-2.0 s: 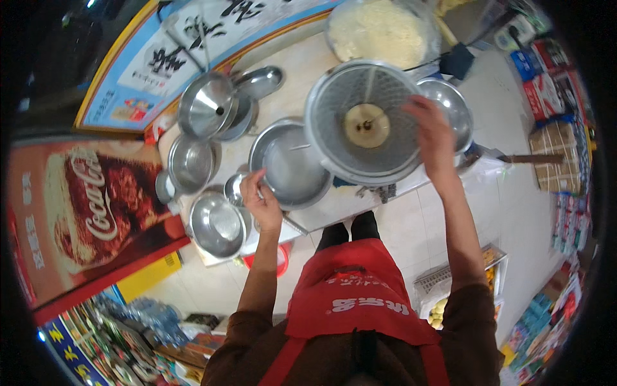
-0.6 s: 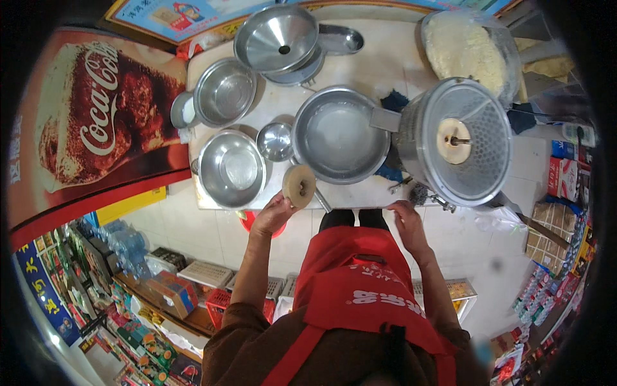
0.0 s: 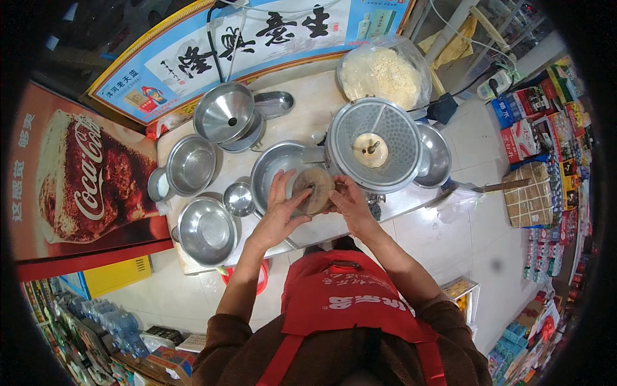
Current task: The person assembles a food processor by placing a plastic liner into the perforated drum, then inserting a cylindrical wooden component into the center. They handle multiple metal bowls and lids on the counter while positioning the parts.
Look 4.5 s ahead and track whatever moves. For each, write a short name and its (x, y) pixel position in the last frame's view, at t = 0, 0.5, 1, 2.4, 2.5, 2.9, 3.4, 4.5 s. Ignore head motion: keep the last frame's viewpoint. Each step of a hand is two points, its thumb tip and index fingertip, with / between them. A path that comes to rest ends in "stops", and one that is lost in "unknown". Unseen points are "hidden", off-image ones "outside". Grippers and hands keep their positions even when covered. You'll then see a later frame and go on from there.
round tan grinding disc: (311, 190) (344, 173) (373, 163) (370, 149) (370, 150) (369, 149) (367, 146) (372, 148)
left hand: (307, 222)/(311, 191) (330, 175)/(323, 152) (374, 165)/(350, 136) (371, 179)/(348, 136) (373, 185)/(358, 142) (374, 205)/(356, 169) (380, 199)/(361, 149) (356, 211)/(367, 169)
right hand: (330, 190)/(328, 179) (361, 184)/(365, 160) (360, 190)/(379, 134) (385, 165)/(380, 158) (384, 165)/(380, 159) (384, 162)/(381, 164) (372, 158)/(374, 142) (358, 225)/(368, 208)

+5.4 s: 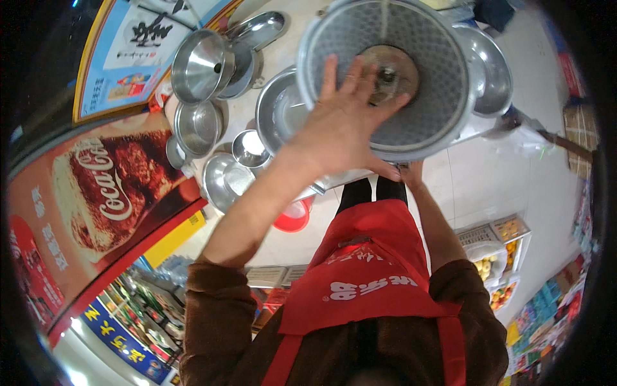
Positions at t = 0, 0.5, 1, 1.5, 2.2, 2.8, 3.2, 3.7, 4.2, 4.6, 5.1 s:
small brass nut: hidden hidden (303, 169) (303, 181) (326, 130) (275, 164) (393, 63) (391, 71) (386, 70) (389, 72) (393, 76)
left hand: (390, 175)/(408, 99) (325, 185)/(312, 189) (300, 206)/(301, 200) (302, 212)/(304, 206) (290, 214)/(291, 208) (253, 166)/(248, 157) (328, 116)/(339, 106) (360, 113)/(369, 103) (365, 115)/(364, 104) (387, 132)/(379, 92) (368, 173)/(378, 91)
right hand: (398, 154)/(403, 142) (369, 176)/(364, 169) (317, 182)/(302, 165) (308, 182)/(300, 173) (327, 125)/(328, 120) (283, 173)/(277, 155) (403, 79)/(396, 54) (401, 82)/(396, 62) (393, 81)/(391, 65) (394, 71)/(397, 55) (425, 152)/(426, 143)

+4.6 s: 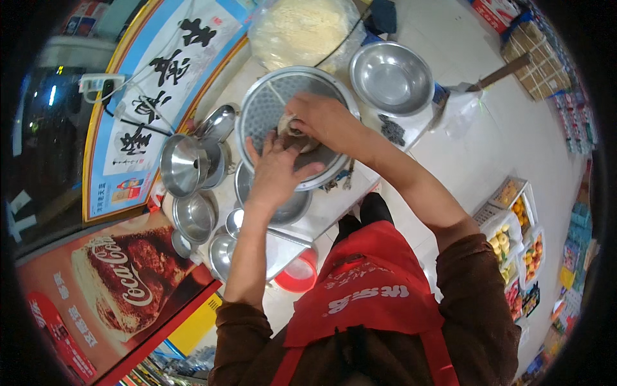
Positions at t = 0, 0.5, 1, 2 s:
left hand: (316, 168)/(302, 143) (314, 203)/(304, 142) (275, 219)/(292, 151) (258, 227)/(258, 172)
right hand: (297, 125)/(293, 113) (380, 171)/(378, 163) (333, 191)/(333, 164) (344, 194)/(338, 180)

